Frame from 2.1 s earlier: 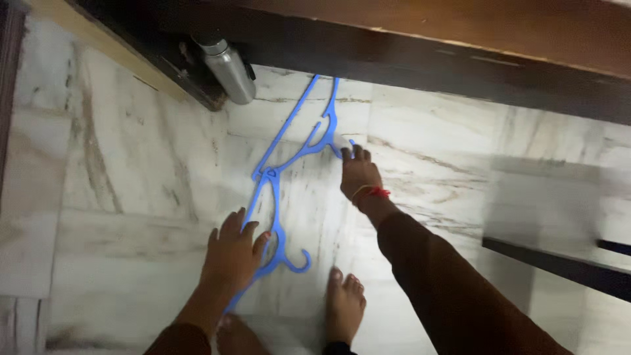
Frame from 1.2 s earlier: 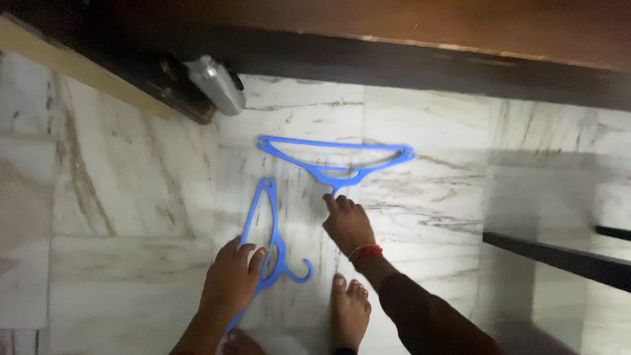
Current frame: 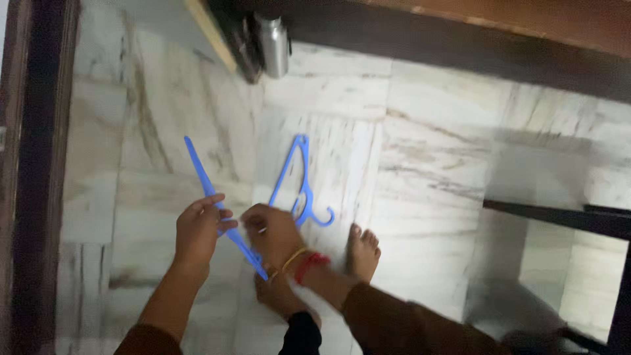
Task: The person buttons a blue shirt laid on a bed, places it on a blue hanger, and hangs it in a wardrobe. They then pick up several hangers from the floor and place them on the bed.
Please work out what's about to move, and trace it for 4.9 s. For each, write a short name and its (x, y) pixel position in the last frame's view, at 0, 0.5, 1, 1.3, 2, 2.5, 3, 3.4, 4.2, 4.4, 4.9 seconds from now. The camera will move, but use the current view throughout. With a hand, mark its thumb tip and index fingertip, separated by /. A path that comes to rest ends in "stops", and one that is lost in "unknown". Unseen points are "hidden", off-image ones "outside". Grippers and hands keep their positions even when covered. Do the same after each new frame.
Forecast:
blue plastic hanger: (223, 209) (196, 195) (192, 201) (198, 205) (267, 232) (370, 249) (503, 295) outside outside outside outside
blue plastic hanger: (291, 195) (268, 198) (260, 204) (254, 208) (339, 221) (371, 201) (434, 266) (586, 238) outside outside outside
left hand: (215, 208)/(224, 198) (186, 213)/(202, 204) (188, 220)/(202, 212) (196, 219)/(210, 211) (256, 229)/(246, 227) (325, 212)/(334, 219) (307, 204)/(326, 223) (390, 82)/(382, 123) outside/(592, 147) outside outside
right hand: (254, 228)/(248, 219) (302, 230)/(310, 216) (302, 229)/(303, 222) (297, 227)/(297, 209) (327, 218)/(331, 225) (337, 232)/(332, 224) (421, 223)/(442, 203) (516, 209)/(457, 187) outside outside outside

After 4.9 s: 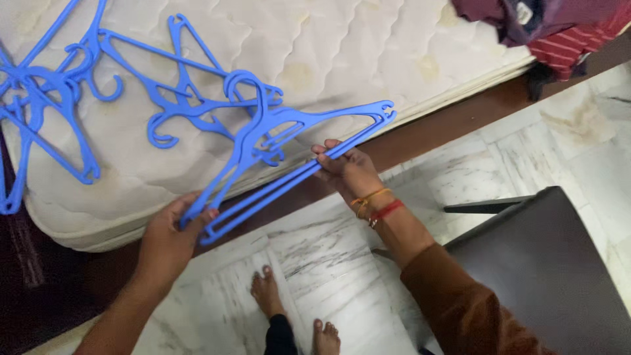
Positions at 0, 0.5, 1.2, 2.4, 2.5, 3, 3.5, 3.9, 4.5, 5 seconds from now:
blue plastic hanger: (281, 150) (226, 102) (222, 89) (222, 89) (222, 89) hidden hidden hidden hidden hidden
blue plastic hanger: (286, 156) (229, 107) (226, 97) (226, 97) (226, 97) hidden hidden hidden hidden hidden
left hand: (212, 214)/(208, 199) (159, 142)/(137, 139) (154, 124)/(111, 99) (308, 102)/(290, 28) (332, 96)/(316, 20) (424, 77)/outside (444, 34)/outside outside outside outside
right hand: (325, 158)/(327, 145) (273, 133)/(278, 126) (239, 117)/(254, 135) (454, 134)/(489, 121) (480, 142)/(517, 130) (594, 175)/outside outside outside outside outside

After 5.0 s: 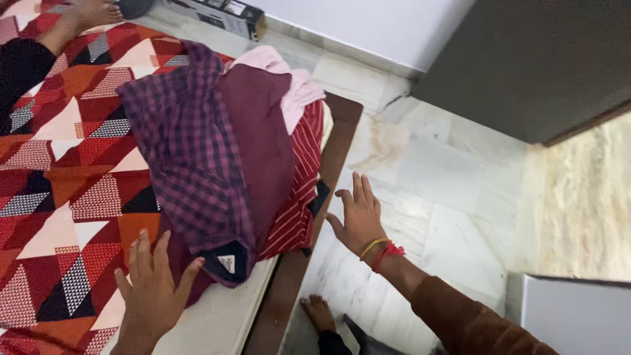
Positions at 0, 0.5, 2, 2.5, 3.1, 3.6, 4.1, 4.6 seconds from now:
left hand: (198, 264)/(160, 235) (215, 235)/(179, 219) (241, 226)/(212, 208) (258, 246)/(212, 222) (233, 280)/(235, 280) (235, 297)/(240, 292) stops
right hand: (325, 216)/(338, 192) (250, 208)/(273, 170) (246, 207)/(252, 182) (261, 204)/(248, 185) (263, 202)/(250, 193) (258, 237)/(252, 208) (261, 249)/(256, 216) (251, 240)/(271, 226)

